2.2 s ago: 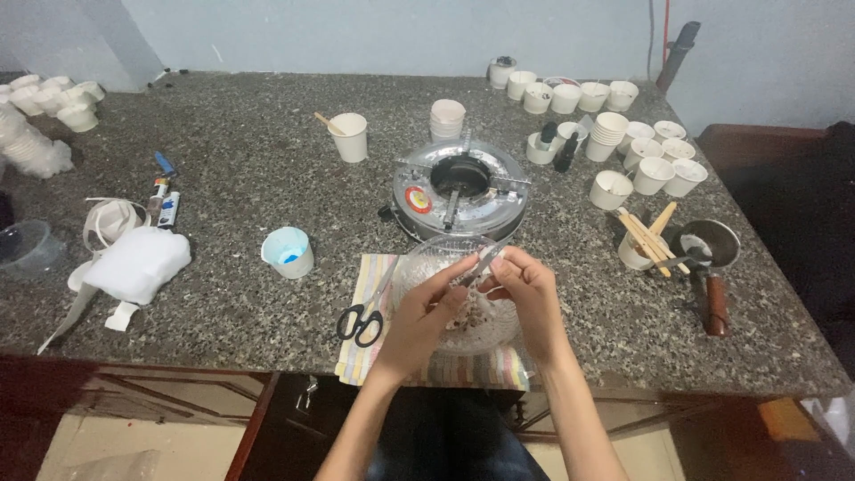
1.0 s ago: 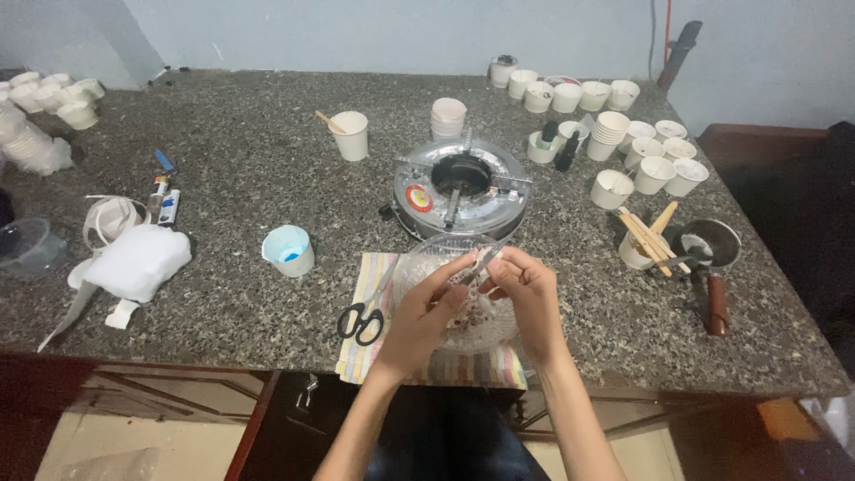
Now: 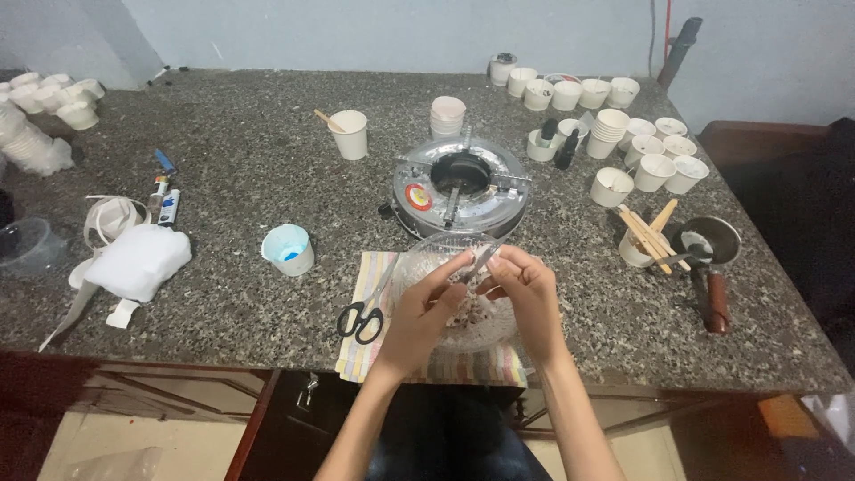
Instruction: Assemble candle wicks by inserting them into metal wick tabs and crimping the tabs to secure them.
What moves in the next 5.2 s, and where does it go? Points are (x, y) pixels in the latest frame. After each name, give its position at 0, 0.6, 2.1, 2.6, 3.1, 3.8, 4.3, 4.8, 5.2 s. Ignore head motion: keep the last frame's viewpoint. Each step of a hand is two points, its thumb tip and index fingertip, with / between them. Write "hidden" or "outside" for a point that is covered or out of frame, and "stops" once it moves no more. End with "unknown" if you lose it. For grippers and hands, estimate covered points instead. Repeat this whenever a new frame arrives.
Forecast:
left hand: (469, 277)/(473, 245) (464, 280)/(468, 254) (466, 277)/(472, 250) (466, 274)/(472, 247) (463, 275)/(468, 259) (459, 274)/(467, 253) (462, 277)/(468, 253) (463, 274)/(469, 257) (462, 272)/(464, 267)
right hand: (487, 258)/(475, 250) (480, 264)/(472, 254) (487, 257)/(475, 250) (487, 261)/(475, 258) (479, 261)/(468, 253) (478, 259)/(470, 251) (480, 260)/(473, 253) (473, 264)/(469, 255) (465, 267)/(464, 256)

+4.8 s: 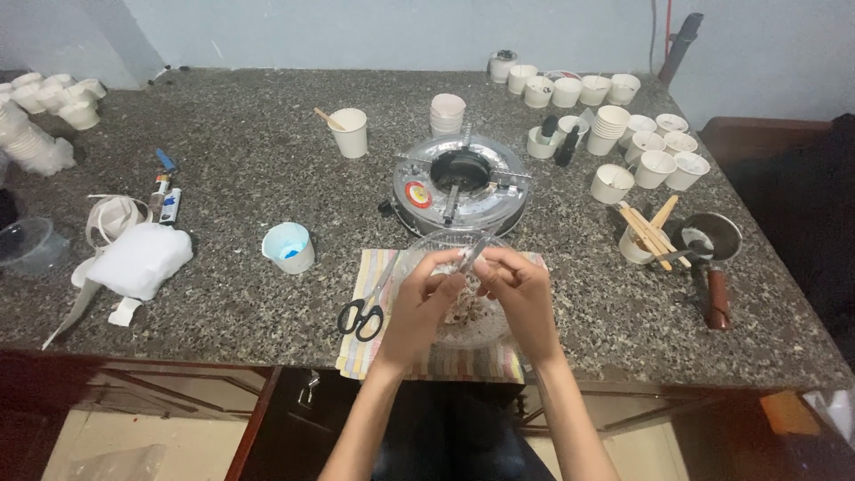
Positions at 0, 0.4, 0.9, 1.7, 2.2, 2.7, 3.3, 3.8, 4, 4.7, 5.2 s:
thin metal blade: (470, 255) (473, 253) (475, 232) (461, 276) (469, 271) (464, 252) (464, 252) stops
small white wax piece: (478, 261) (477, 265) (483, 239) (474, 275) (478, 263) (478, 247) (477, 248) (473, 256) stops
left hand: (464, 273)/(469, 257) (463, 271)/(464, 266) (461, 252)/(469, 239) (449, 298)/(462, 282) (456, 289)/(467, 259) (451, 265)/(467, 242) (452, 268)/(466, 245) (450, 269)/(463, 245) (449, 269)/(463, 248) (448, 268)/(462, 251) (450, 276)/(459, 252)
right hand: (473, 263)/(470, 254) (465, 266)/(464, 255) (483, 241)/(475, 233) (478, 284)/(471, 280) (482, 268)/(477, 262) (479, 252)/(482, 240) (474, 254)/(476, 241) (465, 258)/(471, 242) (462, 262)/(467, 246) (462, 261)/(465, 248) (467, 258)/(466, 246)

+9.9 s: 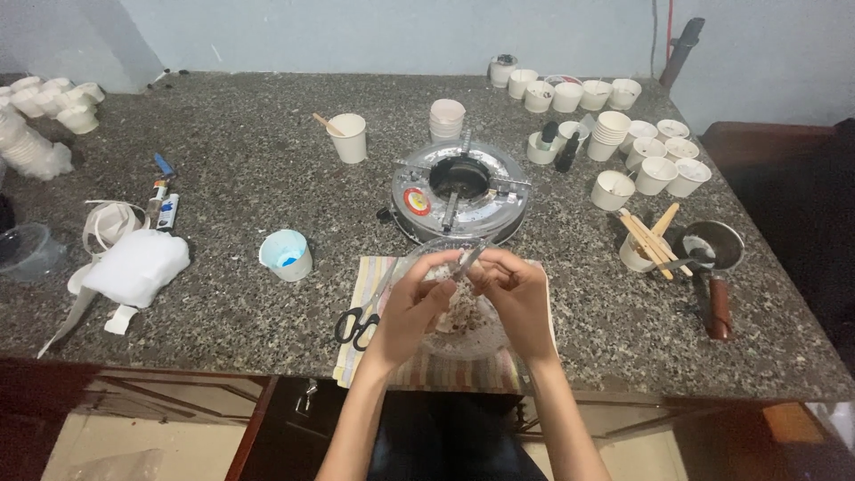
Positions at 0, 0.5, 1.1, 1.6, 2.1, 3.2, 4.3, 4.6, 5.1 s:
left hand: (455, 277)/(463, 258) (451, 276)/(463, 257) (445, 274)/(455, 267) (451, 282)/(460, 261) (452, 282)/(457, 255) (450, 275)/(452, 272) (455, 281)/(464, 257) stops

